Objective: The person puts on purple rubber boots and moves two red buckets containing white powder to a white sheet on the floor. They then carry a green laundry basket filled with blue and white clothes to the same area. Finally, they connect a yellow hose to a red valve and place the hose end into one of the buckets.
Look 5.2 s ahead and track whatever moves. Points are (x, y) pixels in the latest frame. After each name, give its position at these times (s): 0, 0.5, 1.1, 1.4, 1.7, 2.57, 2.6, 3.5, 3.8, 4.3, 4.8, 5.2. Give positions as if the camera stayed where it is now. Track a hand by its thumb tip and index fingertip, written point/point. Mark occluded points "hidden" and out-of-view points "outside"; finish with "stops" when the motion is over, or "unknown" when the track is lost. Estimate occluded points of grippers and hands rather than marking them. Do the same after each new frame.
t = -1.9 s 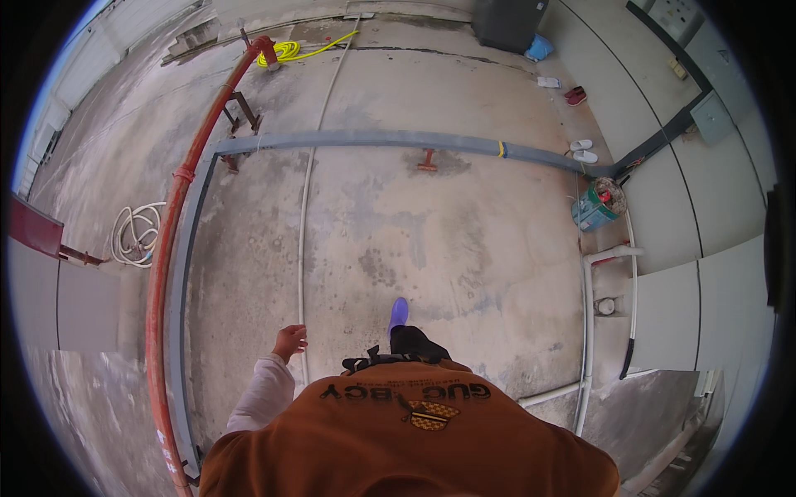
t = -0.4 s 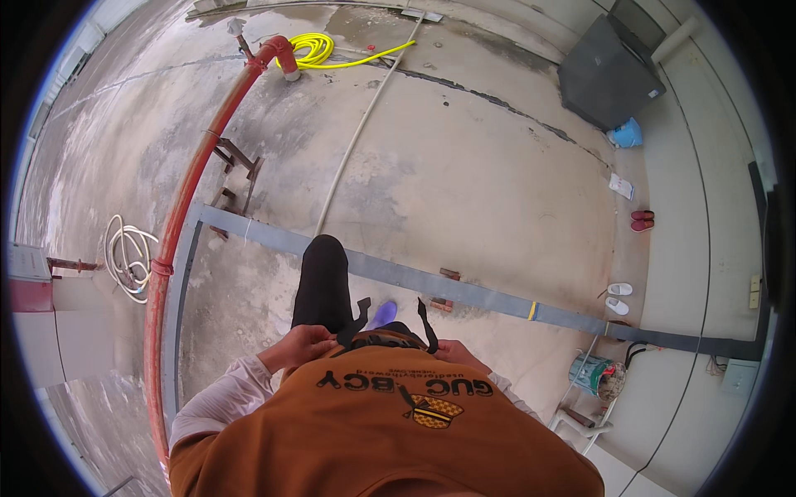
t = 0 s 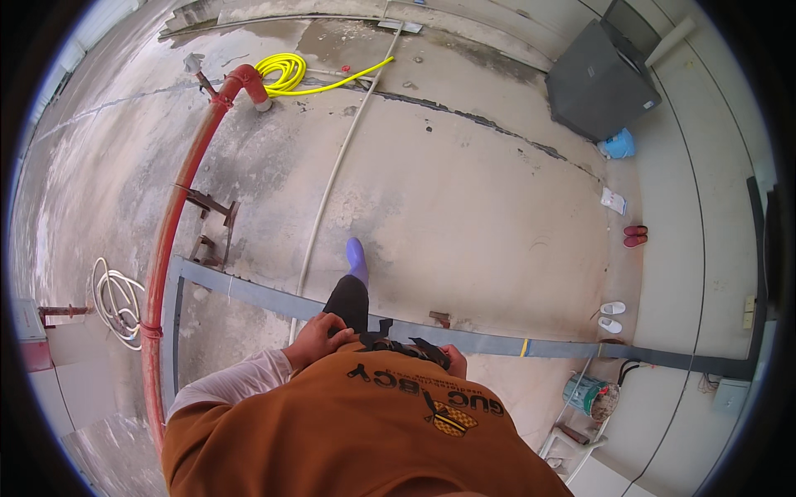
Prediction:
yellow hose: (286, 75) (286, 75) (286, 75) (286, 75) (286, 75) (286, 75) (286, 75) (286, 75) (313, 84) (316, 61) (305, 34) (310, 26)
left hand: (349, 335)/(341, 330) (336, 219)/(328, 229) (360, 136)/(355, 144) (360, 112)/(357, 119) (355, 60)/(353, 66) (329, 45)/(325, 52) (328, 47)/(323, 54) (324, 93)/(321, 104) (323, 91)/(323, 103) (322, 86)/(323, 92) (317, 45)/(318, 47) (302, 48)/(307, 49)
right hand: (433, 352)/(436, 353) (446, 246)/(446, 257) (464, 118)/(467, 124) (442, 54)/(445, 57) (423, 44)/(424, 46) (399, 43)/(399, 45) (399, 44)/(399, 46) (395, 44)/(392, 46) (392, 41)/(391, 42) (364, 60)/(365, 62) (358, 56)/(354, 53) (361, 31)/(362, 29)

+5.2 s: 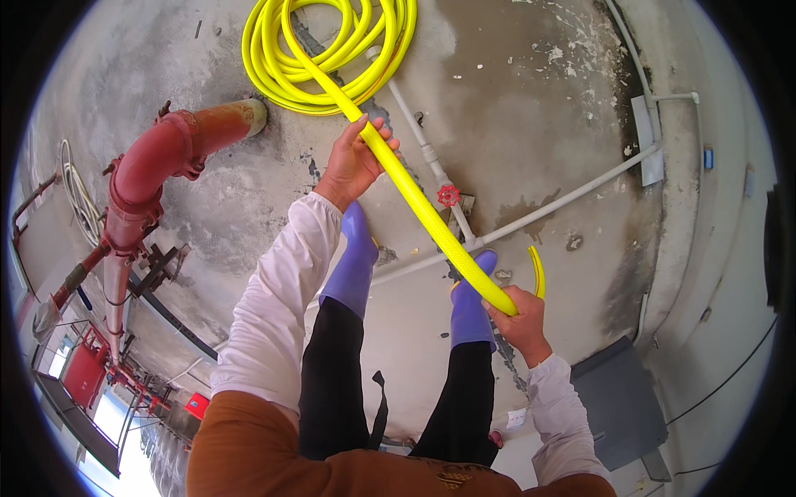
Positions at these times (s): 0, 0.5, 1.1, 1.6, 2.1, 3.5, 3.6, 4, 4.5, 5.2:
yellow hose: (392, 168) (386, 197) outside outside (288, 489) (368, 376) (368, 375) (376, 374) stops
left hand: (360, 119)/(378, 120) (356, 147)/(360, 149) (339, 391)/(340, 393) (337, 442)/(338, 442) (342, 456)/(340, 456) (336, 427)/(336, 422) (336, 424)/(337, 419) (354, 417)/(355, 412) (357, 418)/(359, 413) (364, 416)/(366, 411)
right hand: (493, 303)/(502, 300) (580, 333)/(584, 328) (653, 333)/(656, 334) (581, 336)/(585, 341) (409, 426)/(399, 430) (458, 192)/(457, 178) (459, 192)/(456, 179) (448, 176)/(462, 172) (462, 189)/(449, 187) (446, 184)/(446, 173)

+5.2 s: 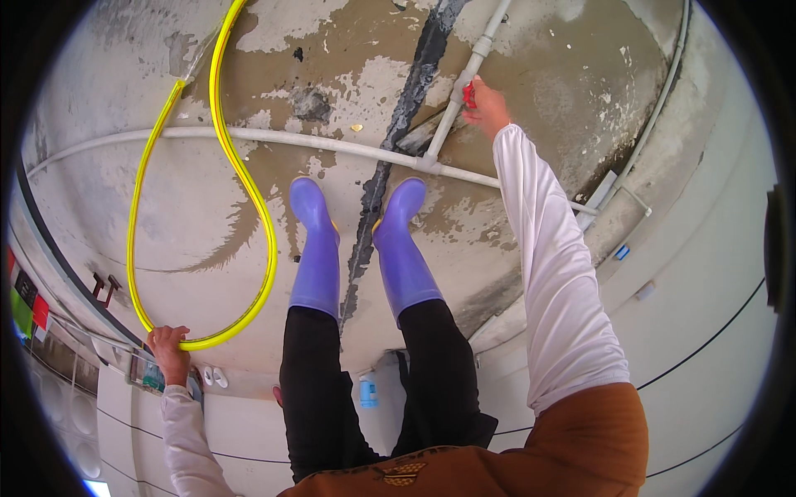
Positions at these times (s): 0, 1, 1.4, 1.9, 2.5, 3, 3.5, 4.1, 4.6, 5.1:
yellow hose: (267, 283) (270, 281) (273, 278) (274, 277) (181, 322) (138, 476) hidden hidden hidden hidden
small red valve handwheel: (470, 94) (468, 93) (469, 94) (469, 91) (446, 198) hidden hidden hidden hidden hidden
left hand: (179, 340)/(182, 333) (187, 341)/(188, 334) (190, 341)/(191, 334) (192, 341)/(193, 335) (201, 409)/(208, 414) outside (189, 458)/(178, 453) (203, 400)/(205, 394) (148, 408)/(149, 404) (127, 391)/(130, 386)
right hand: (474, 85)/(483, 76) (468, 101)/(475, 86) (466, 105)/(472, 91) (471, 99)/(477, 89) (189, 363)/(193, 330) (153, 483)/(150, 465) unknown

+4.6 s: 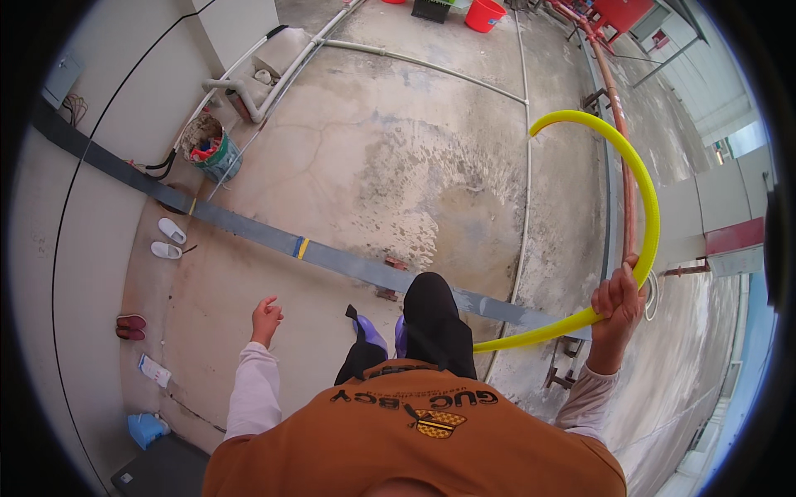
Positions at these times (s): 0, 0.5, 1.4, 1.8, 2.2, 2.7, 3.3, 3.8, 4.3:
yellow hose: (637, 276) (563, 72) outside outside outside outside outside outside (484, 12)
left hand: (282, 311)/(277, 301) (301, 253)/(295, 247) (347, 40)/(346, 42) outside outside outside outside outside (485, 5)/(485, 6)
right hand: (627, 266)/(629, 257) (553, 64)/(553, 64) outside outside (499, 22)/(503, 27) outside/(497, 2) outside (491, 5)/(492, 8) (485, 18)/(487, 24)

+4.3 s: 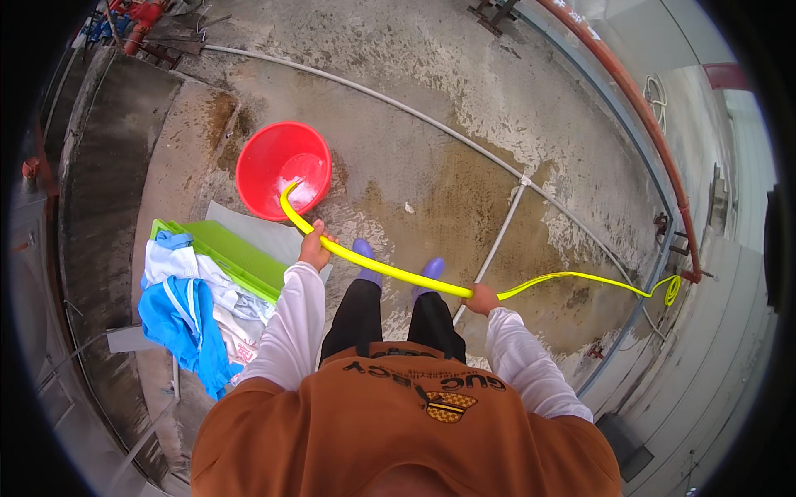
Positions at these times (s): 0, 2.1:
yellow hose: (417, 281) (403, 237)
left hand: (321, 222)/(321, 222) (343, 214)/(352, 221)
right hand: (460, 301)/(466, 292) (371, 240)/(371, 220)

